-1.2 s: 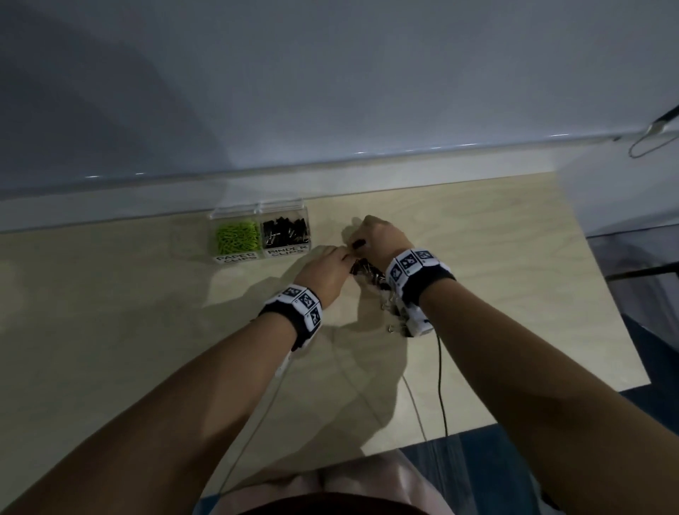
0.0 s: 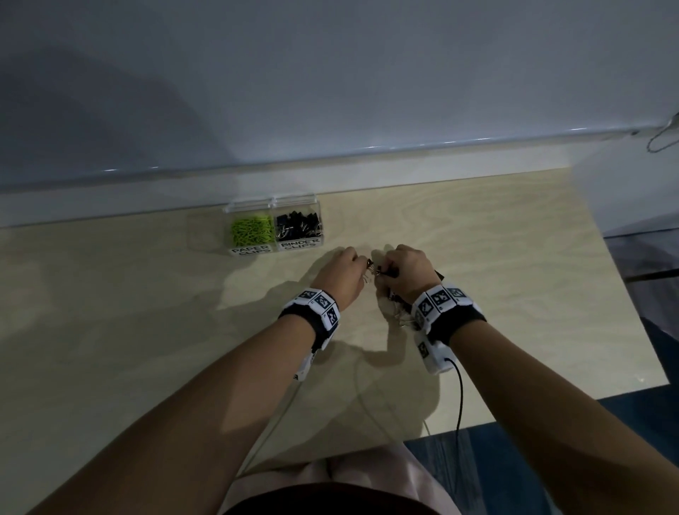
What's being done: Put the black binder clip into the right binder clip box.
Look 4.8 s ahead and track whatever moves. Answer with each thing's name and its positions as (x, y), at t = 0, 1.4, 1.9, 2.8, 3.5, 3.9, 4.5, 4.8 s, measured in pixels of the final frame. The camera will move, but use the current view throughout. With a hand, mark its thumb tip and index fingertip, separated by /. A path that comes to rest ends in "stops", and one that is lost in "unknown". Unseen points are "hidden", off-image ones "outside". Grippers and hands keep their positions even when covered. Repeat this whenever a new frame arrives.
black binder clip: (390, 272) (409, 269) (415, 271) (389, 257) hidden hidden hidden hidden
black binder clip: (369, 263) (286, 220) hidden hidden hidden hidden hidden hidden
black binder clip: hidden (375, 269) (360, 271) (332, 275) (318, 238) hidden hidden hidden
black binder clip: hidden hidden (382, 292) (382, 292) (382, 292) (379, 296) (350, 287) (333, 282)
black binder clip: hidden hidden hidden hidden hidden (431, 296) (417, 298) (419, 293)
left hand: (357, 273)/(357, 273) (331, 243)/(334, 231) (378, 285)/(385, 281) (340, 277)/(337, 271) (322, 244)/(324, 232) (372, 295)/(379, 274) (387, 295)/(392, 287) (372, 287)/(380, 282)
right hand: (385, 280)/(388, 275) (418, 286)/(397, 273) (415, 277)/(411, 270) (383, 270)/(381, 258) (418, 262)/(397, 249) (425, 314)/(420, 282) (407, 309)/(416, 297) (406, 302)/(419, 293)

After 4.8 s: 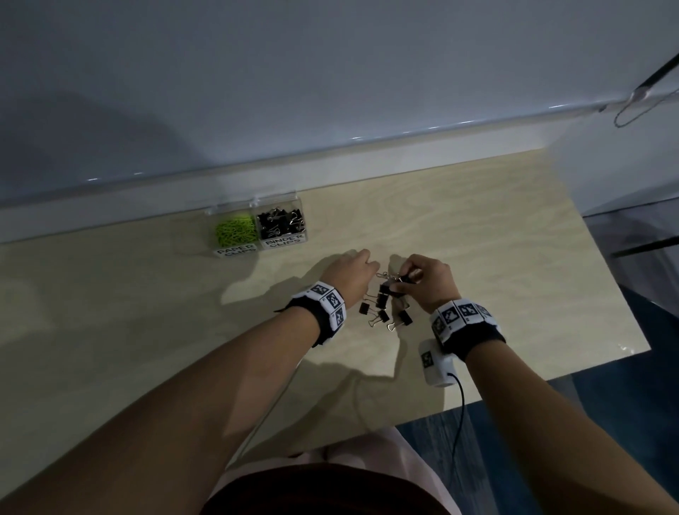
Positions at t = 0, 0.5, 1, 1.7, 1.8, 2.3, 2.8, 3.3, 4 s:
black binder clip: (312, 272) (279, 264) (288, 227) hidden hidden hidden hidden hidden hidden
black binder clip: (404, 280) (302, 209) hidden hidden hidden hidden hidden hidden hidden
black binder clip: hidden hidden hidden (363, 315) (360, 313) (346, 307) (332, 301) (321, 288) (297, 230)
black binder clip: hidden hidden hidden (389, 288) (399, 287) (425, 295) (418, 306) (402, 289) hidden
left hand: (358, 278)/(366, 273) (294, 265)/(295, 264) (296, 232)/(298, 225) (365, 317)/(378, 304) (363, 320)/(371, 310) (344, 301)/(342, 299) (329, 302)/(332, 292) (319, 284)/(321, 276) (299, 243)/(300, 227)
right hand: (392, 289)/(404, 280) (293, 219)/(303, 208) (361, 222)/(335, 216) (397, 297)/(386, 285) (404, 292)/(400, 282) (418, 297)/(419, 288) (410, 308)/(412, 304) (393, 295)/(395, 291) (347, 227)/(334, 219)

